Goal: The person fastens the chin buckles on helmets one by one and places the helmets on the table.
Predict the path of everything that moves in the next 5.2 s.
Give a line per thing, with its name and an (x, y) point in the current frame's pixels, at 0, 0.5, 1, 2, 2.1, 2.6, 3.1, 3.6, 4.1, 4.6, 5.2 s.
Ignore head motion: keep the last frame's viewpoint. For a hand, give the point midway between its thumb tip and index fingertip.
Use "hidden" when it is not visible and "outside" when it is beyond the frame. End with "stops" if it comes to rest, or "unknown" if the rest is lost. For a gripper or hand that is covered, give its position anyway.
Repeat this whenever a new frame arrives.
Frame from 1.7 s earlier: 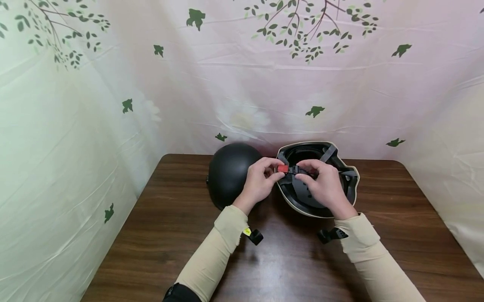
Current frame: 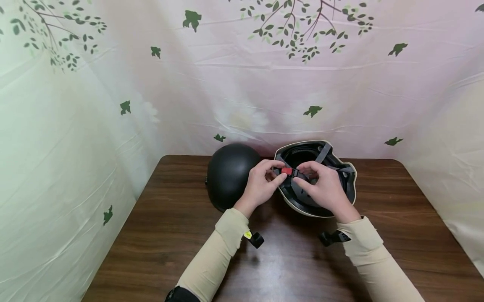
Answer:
left hand: (290, 171) (285, 172) (289, 182) (288, 188) (288, 187) (285, 188) (287, 193) (290, 191) (291, 190) (291, 192) (296, 186)
right hand: (301, 175) (310, 172) (327, 166) (354, 171) (354, 171) (360, 167) (364, 165) (369, 164) (365, 166) (358, 169) (348, 168)

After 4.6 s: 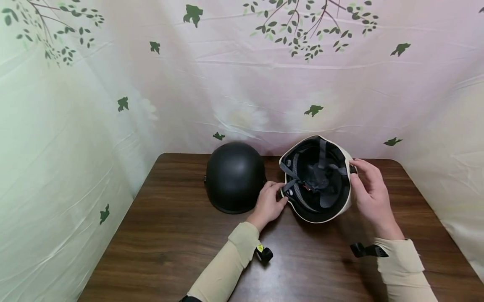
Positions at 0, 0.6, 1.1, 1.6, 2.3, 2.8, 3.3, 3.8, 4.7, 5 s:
left hand: (291, 191) (296, 185) (324, 169) (337, 168) (338, 170) (338, 172) (331, 173) (321, 170) (305, 168) (298, 167)
right hand: (358, 170) (349, 169) (342, 168) (342, 169) (343, 170) (342, 172) (340, 172) (336, 171) (344, 167) (346, 166)

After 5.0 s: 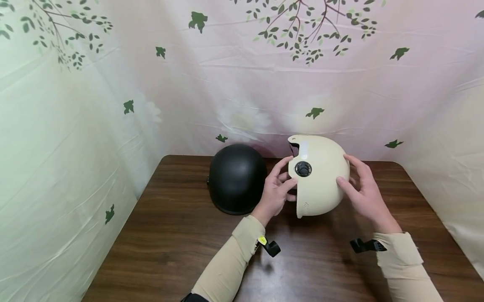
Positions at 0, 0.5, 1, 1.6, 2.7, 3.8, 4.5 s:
cream helmet: (318, 175) (318, 176) (319, 175) (317, 174) (310, 173) (314, 187) (313, 190)
left hand: (300, 168) (293, 168) (295, 168) (291, 167) (285, 169) (293, 180) (295, 186)
right hand: (347, 167) (348, 169) (349, 169) (346, 168) (341, 169) (338, 175) (330, 177)

